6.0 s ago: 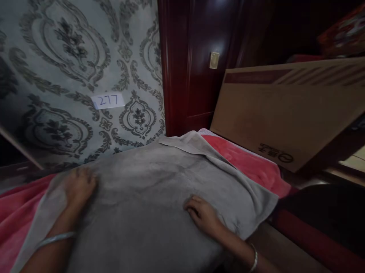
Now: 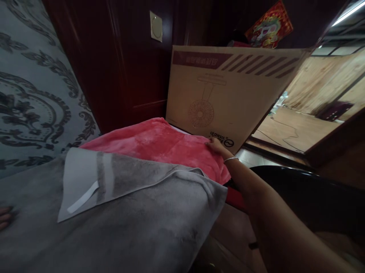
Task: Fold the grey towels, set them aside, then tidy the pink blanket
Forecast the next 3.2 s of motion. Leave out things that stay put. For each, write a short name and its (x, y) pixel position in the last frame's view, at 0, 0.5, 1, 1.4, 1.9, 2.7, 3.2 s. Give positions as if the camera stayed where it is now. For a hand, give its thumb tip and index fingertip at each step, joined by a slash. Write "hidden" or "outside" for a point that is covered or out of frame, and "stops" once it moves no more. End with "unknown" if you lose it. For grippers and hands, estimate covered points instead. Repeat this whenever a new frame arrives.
grey towel: (97, 220) (97, 220) (97, 220) (73, 261) (98, 223) (98, 227) hidden
pink blanket: (163, 144) (165, 144) (164, 150) (167, 160) stops
right hand: (207, 143)/(207, 141) (218, 144)/(220, 144) (193, 148)/(189, 146) (131, 194)/(123, 191) (151, 140)/(154, 139) (129, 163)/(127, 162) unknown

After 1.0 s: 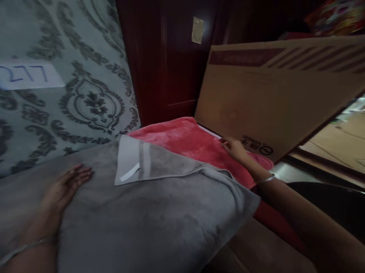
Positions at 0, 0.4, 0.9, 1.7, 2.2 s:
grey towel: (125, 209) (117, 215) (132, 195) (133, 197) hidden
pink blanket: (194, 144) (205, 149) stops
right hand: (222, 147)/(218, 144) (162, 177)/(156, 173) (180, 134)/(182, 134) (161, 152)/(159, 151) unknown

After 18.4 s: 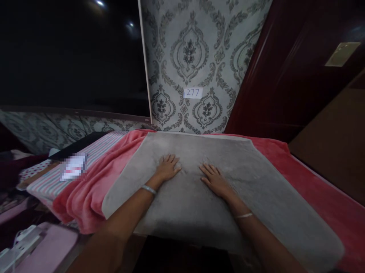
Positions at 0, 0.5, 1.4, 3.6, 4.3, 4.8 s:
grey towel: (200, 178) (193, 180) (192, 179) (191, 175) (185, 175) (179, 173)
left hand: (180, 166)/(178, 158) (155, 149)/(153, 144) (155, 138)/(152, 134) (133, 163)/(133, 160) unknown
right hand: (203, 176)/(201, 166) (232, 161)/(232, 157) (242, 147)/(245, 145) (289, 182)/(286, 179) (296, 185)/(294, 179) (291, 185)/(287, 178)

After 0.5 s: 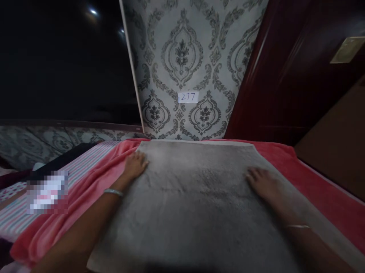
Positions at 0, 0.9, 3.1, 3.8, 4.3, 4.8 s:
grey towel: (194, 196) (192, 193) (191, 191) (184, 188) (178, 186) (191, 191)
left hand: (149, 163)/(147, 156) (150, 148)/(147, 143) (121, 185)/(121, 180) unknown
right hand: (237, 174)/(236, 167) (245, 154)/(248, 151) (308, 200)/(303, 195) (316, 203)/(311, 194) (310, 203)/(303, 194) (315, 205)/(309, 201)

